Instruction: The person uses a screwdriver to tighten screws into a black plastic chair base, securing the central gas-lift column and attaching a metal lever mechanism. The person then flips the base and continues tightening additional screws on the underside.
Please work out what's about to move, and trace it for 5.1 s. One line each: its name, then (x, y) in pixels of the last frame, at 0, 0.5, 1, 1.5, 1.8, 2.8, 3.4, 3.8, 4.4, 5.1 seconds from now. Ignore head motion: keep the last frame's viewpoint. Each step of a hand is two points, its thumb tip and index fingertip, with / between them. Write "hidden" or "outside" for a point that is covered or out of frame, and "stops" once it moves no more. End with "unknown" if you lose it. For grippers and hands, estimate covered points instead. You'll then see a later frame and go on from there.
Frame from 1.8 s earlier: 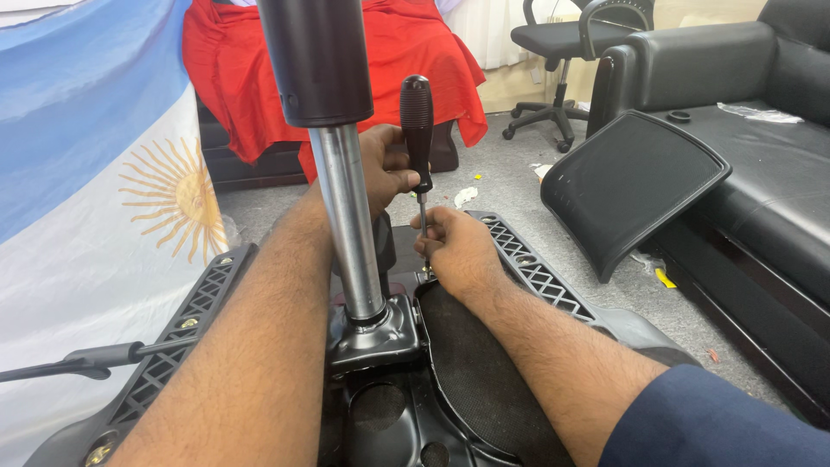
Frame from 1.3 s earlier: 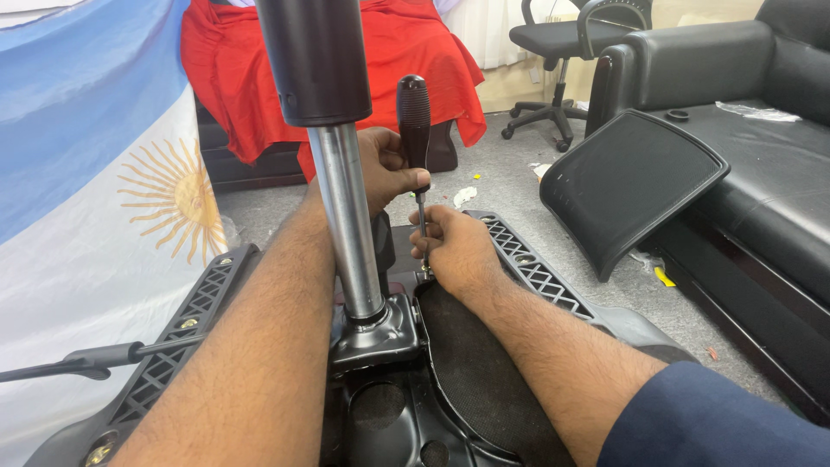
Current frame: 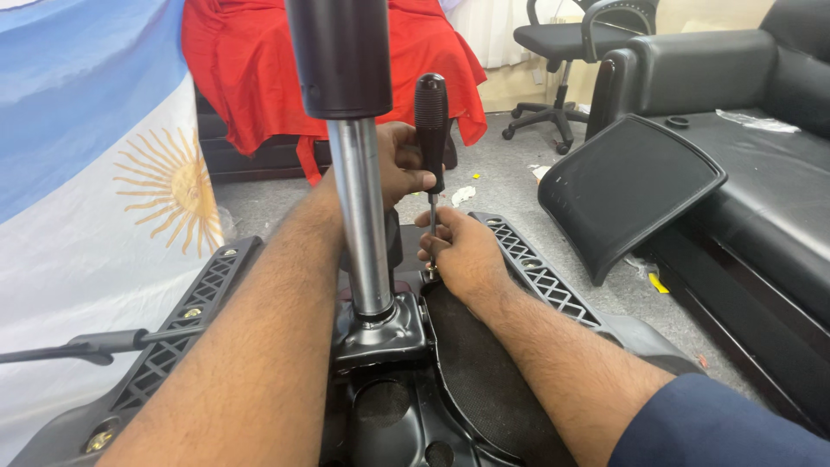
left hand: (430, 179)/(426, 141) (452, 180)/(438, 153) (438, 172)/(445, 125) (432, 172)/(425, 146) (424, 170)/(427, 133) (438, 169)/(424, 138) (442, 164)/(444, 132) (441, 165)/(424, 134) (439, 170)/(423, 135) (449, 178)/(427, 147)

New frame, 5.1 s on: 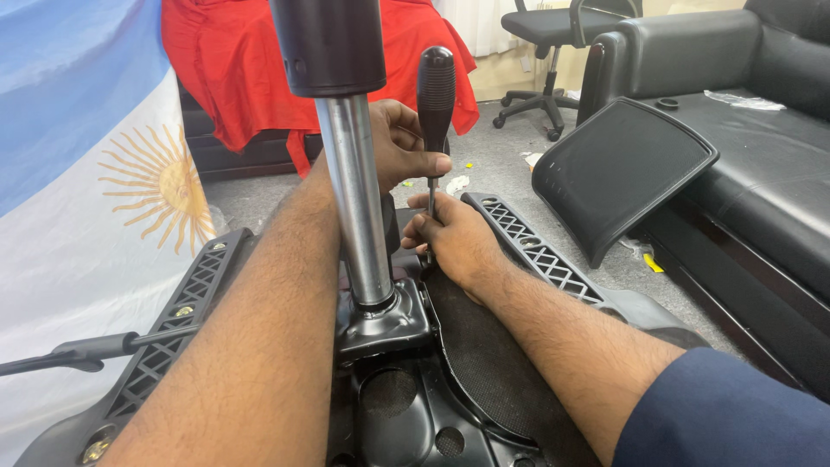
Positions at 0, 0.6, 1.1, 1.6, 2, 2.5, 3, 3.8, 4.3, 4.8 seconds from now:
left hand: (445, 165)/(421, 134) (443, 156)/(427, 120) (432, 148)/(437, 116) (432, 148)/(436, 114) (437, 155)/(428, 122) (448, 164)/(433, 131) (436, 154)/(427, 112) (428, 163)/(436, 118) (453, 166)/(429, 131) (438, 161)/(427, 110)

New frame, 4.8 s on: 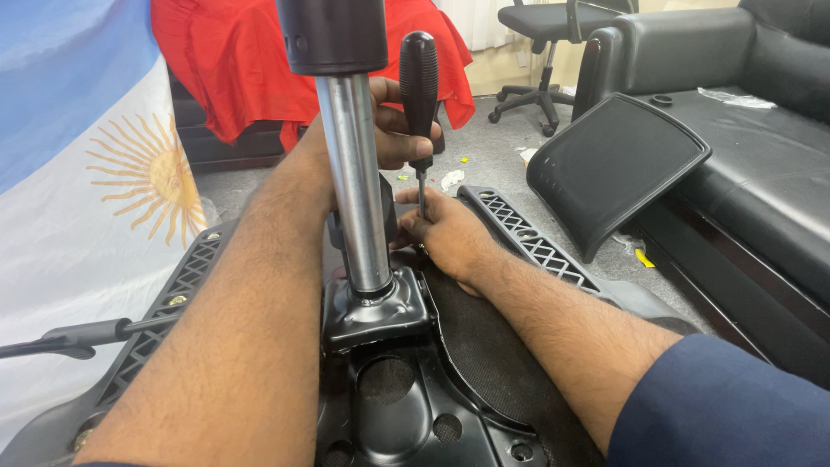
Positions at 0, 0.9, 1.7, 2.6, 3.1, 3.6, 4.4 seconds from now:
black-handled screwdriver: (419, 113) (416, 117) (420, 114) (468, 92) (488, 138) (488, 146) (479, 148)
small metal screw: (420, 249) (421, 250) (421, 254) (495, 227) (631, 269) (712, 301) outside
left hand: (430, 153)/(419, 102) (429, 152)/(416, 100) (432, 147)/(424, 90) (486, 127)/(497, 89) (498, 163)/(525, 151) (492, 175)/(523, 157) (478, 173)/(512, 157)
right hand: (404, 216)/(394, 202) (406, 219)/(394, 207) (418, 251)/(425, 223) (495, 230)/(492, 216) (626, 280)/(615, 256) (700, 308)/(696, 288) outside

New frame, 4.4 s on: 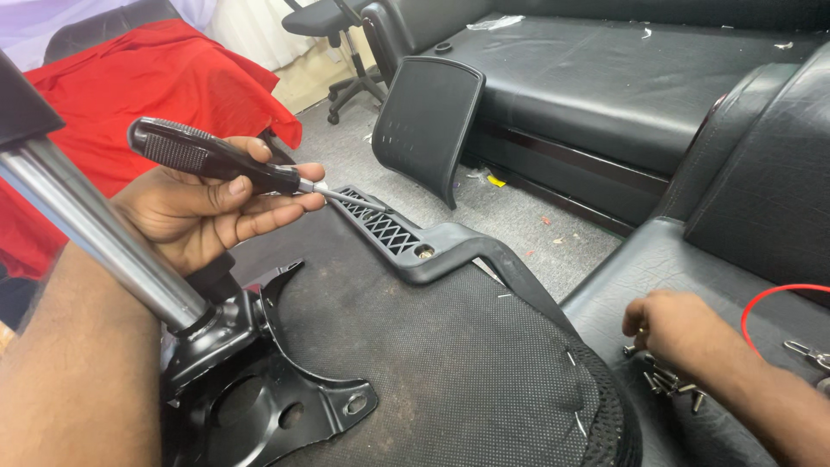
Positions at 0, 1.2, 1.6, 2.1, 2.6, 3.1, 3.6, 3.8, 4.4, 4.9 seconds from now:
black-handled screwdriver: (231, 162) (211, 150) (167, 124) (120, 105) (42, 135) outside (33, 211) (43, 216) (61, 221) (82, 208)
left hand: (248, 184)/(266, 157) (236, 172)/(257, 146) (205, 144)/(213, 124) (121, 136)/(132, 128) (21, 129)/(28, 102) outside (66, 240)/(77, 225) (80, 245)/(90, 227) (95, 251)/(101, 228) (119, 263)/(119, 230)
right hand: (645, 341)/(633, 333) (462, 188)/(472, 186) (295, 177)/(290, 137) (186, 183)/(163, 180) (91, 196)/(85, 172) (142, 206)/(168, 245) (157, 189)/(167, 229) (121, 182)/(140, 212) (49, 211)/(51, 156) (45, 200)/outside

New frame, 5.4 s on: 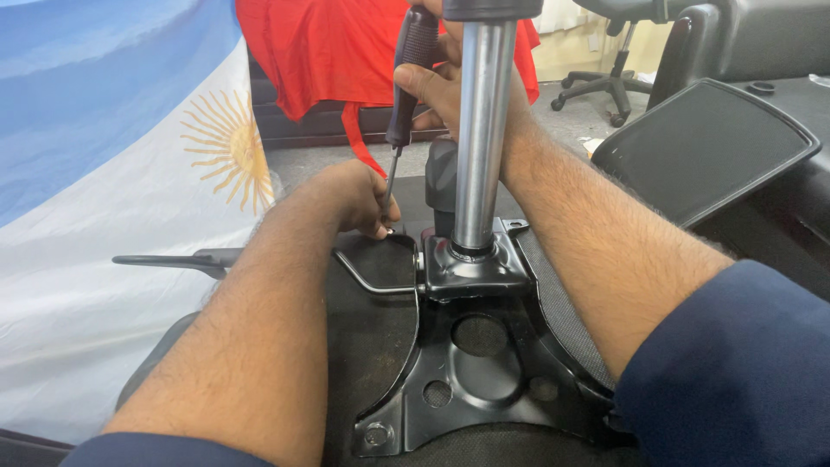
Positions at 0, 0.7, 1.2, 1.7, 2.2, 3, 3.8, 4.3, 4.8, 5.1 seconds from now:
left hand: (383, 238)/(390, 221) (387, 225)/(395, 219) (398, 216)/(398, 217) (405, 215)/(400, 217) (409, 211)/(400, 218) (413, 211)/(397, 219) (412, 208)/(397, 215) stops
right hand: (400, 76)/outside (394, 70)/(403, 5) (394, 70)/(402, 17) (395, 65)/(400, 10) (407, 58)/(420, 11) (407, 59)/(411, 36) (409, 59)/(404, 29) (415, 57)/(414, 23) (405, 57)/(424, 12) (405, 61)/(427, 7)

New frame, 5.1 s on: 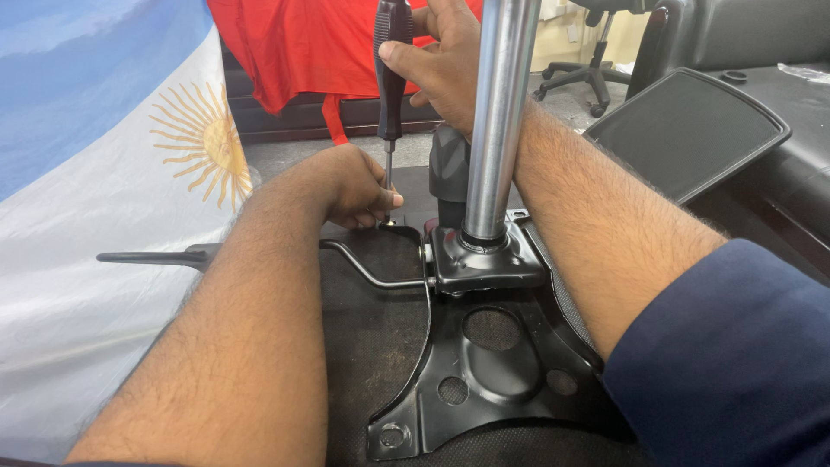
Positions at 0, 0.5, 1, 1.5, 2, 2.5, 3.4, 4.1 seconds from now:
right hand: (392, 47)/outside (391, 49)/outside (379, 52)/(403, 15) (387, 49)/(408, 21) (386, 50)/(403, 25) (385, 49)/(407, 17) stops

